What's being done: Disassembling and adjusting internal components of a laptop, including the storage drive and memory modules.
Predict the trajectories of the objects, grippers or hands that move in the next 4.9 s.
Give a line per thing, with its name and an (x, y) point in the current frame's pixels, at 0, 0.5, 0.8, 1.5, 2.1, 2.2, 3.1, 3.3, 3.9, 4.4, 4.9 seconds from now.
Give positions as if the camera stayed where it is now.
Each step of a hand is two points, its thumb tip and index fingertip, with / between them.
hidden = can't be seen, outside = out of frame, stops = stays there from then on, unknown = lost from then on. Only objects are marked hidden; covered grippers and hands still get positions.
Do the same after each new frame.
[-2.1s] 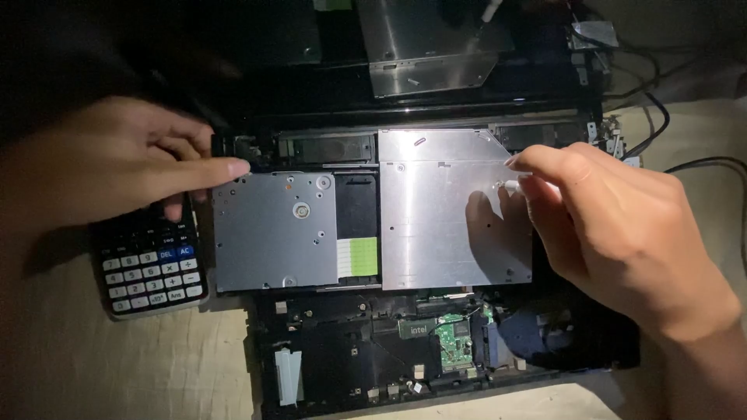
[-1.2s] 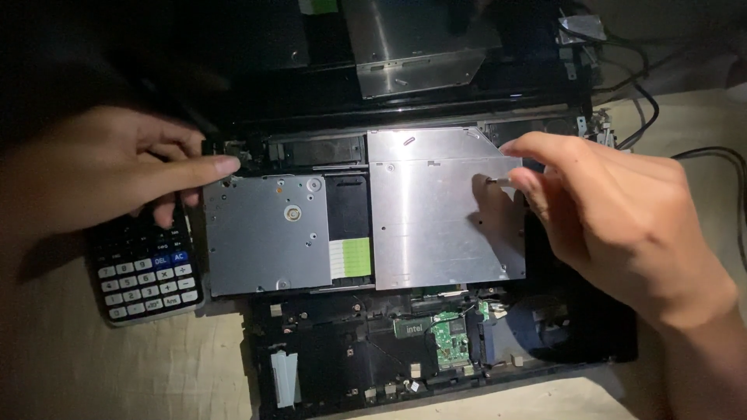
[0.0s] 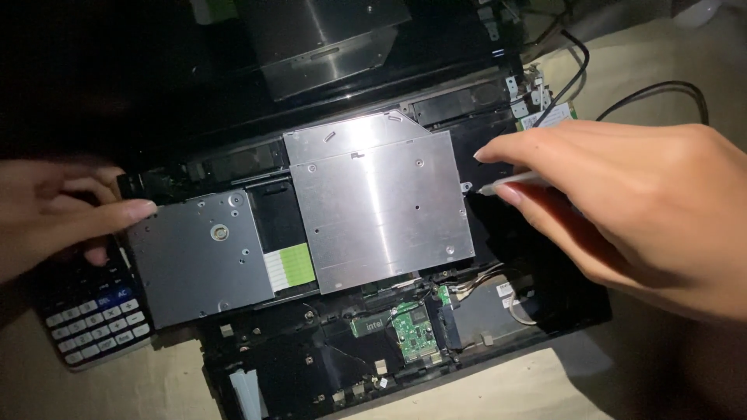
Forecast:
small white screwdriver: (519, 183) (497, 179) (487, 186) (469, 181) (468, 181) (468, 181) (491, 211) (479, 213) (466, 217) (468, 217) (473, 220)
left hand: (133, 218)/(132, 185) (132, 219)/(130, 188) (131, 218)/(127, 185) (134, 220)/(120, 201) (138, 230)/(117, 186) (144, 226)/(108, 251) (141, 229)/(111, 253) (140, 228)/(119, 244) (142, 231)/(118, 243) (144, 231)/(113, 250) (142, 232)/(112, 264)
right hand: (521, 196)/(493, 153) (484, 193)/(488, 162) (513, 201)/(475, 162) (472, 199)/(469, 178) (485, 201)/(471, 175) (484, 202)/(470, 177) (502, 227)/(474, 189) (492, 228)/(469, 198) (480, 218)/(463, 200) (480, 217)/(466, 196) (488, 230)/(450, 196)

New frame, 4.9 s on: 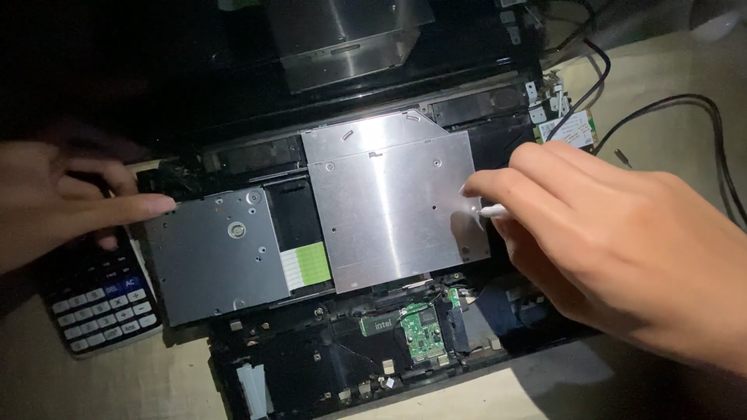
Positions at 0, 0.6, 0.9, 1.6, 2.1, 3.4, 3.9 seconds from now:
left hand: (154, 213)/(123, 243) (154, 210)/(127, 229) (152, 211)/(135, 213) (154, 207)/(128, 228) (153, 215)/(127, 231) (211, 341)/(169, 200) (210, 343)/(165, 210)
right hand: (514, 222)/(478, 186) (515, 222)/(467, 187) (509, 226)/(476, 189) (502, 219)/(484, 181) (501, 218)/(484, 185) (497, 224)/(477, 195) (500, 227)/(478, 198)

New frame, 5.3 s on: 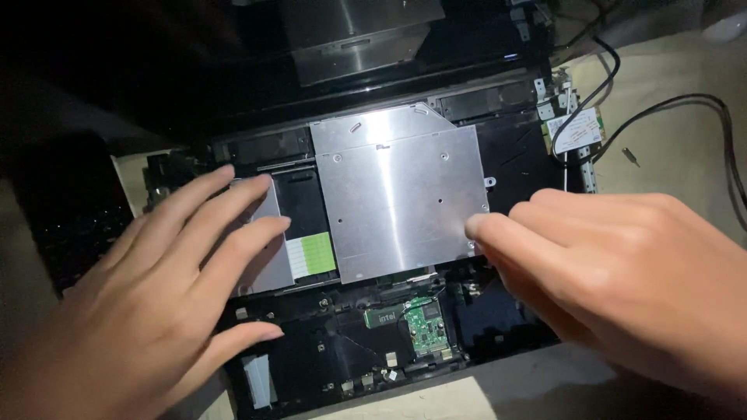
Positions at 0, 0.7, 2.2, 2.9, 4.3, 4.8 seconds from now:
small white screwdriver: hidden hidden (483, 250) (478, 246) (521, 250) (520, 250)
left hand: (273, 332)/(274, 225) (261, 318)/(274, 206) (261, 314)/(247, 190) (266, 326)/(239, 206) (269, 322)/(258, 228) (273, 318)/(255, 234)
right hand: (500, 257)/(487, 236) (483, 253)/(496, 236) (473, 264)/(484, 235) (496, 245)/(489, 226) (511, 275)/(460, 228) (477, 256)/(488, 234)

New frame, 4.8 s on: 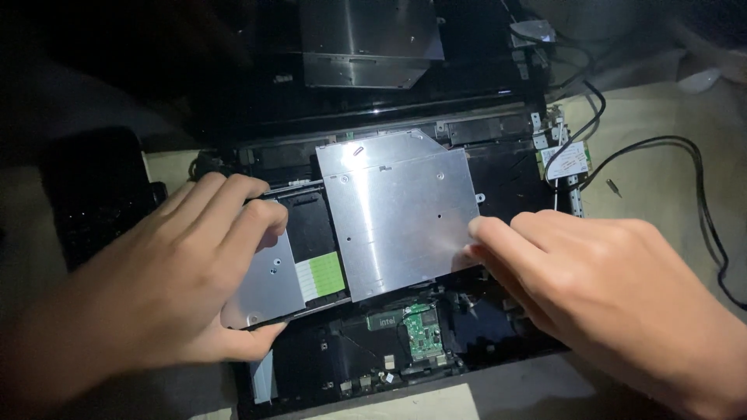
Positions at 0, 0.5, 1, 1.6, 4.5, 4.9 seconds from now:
small white screwdriver: (524, 258) (523, 258) (587, 195) (643, 139) (443, 210) (429, 214)
left hand: (282, 322)/(268, 238) (279, 322)/(270, 234) (279, 323)/(278, 232) (255, 337)/(252, 231) (284, 342)/(289, 341) (262, 365)/(293, 333)
right hand: (483, 264)/(493, 243) (511, 281)/(467, 237) (501, 275)/(476, 236) (712, 164)/(669, 111) (461, 211)/(459, 203) (452, 235)/(439, 207)

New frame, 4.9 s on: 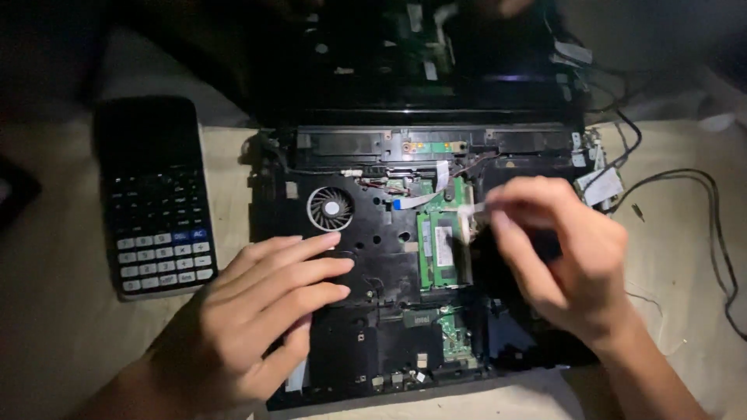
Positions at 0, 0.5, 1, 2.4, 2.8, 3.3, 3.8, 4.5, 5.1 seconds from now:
left hand: (307, 325)/(342, 299) (290, 320)/(330, 281) (272, 299)/(323, 260) (255, 289)/(284, 239) (262, 288)/(286, 239) stops
right hand: (497, 231)/(493, 204) (396, 318)/(372, 301) (367, 304)/(355, 285) (384, 309)/(361, 288) (358, 313)/(346, 285) (351, 321)/(338, 299) (357, 319)/(351, 293) (362, 321)/(350, 292) (357, 318)/(341, 295)

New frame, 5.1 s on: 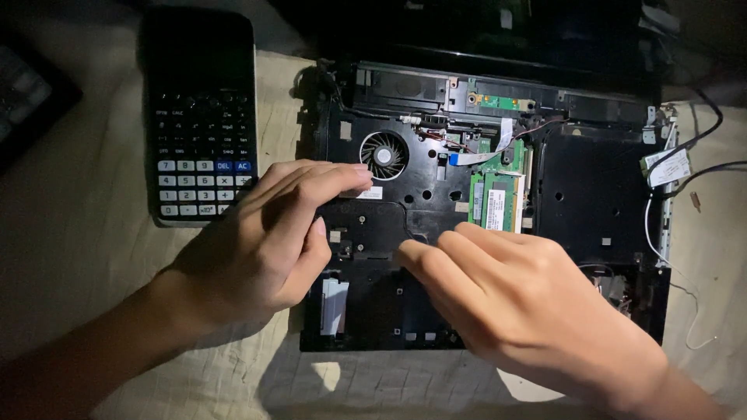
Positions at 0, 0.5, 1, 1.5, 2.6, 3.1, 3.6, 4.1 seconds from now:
right hand: (423, 271)/(411, 244) (419, 272)/(419, 236) (430, 271)/(402, 235) (433, 280)/(404, 240) (422, 274)/(420, 236) (425, 278)/(416, 242) (422, 282)/(419, 243) (425, 298)/(404, 263)

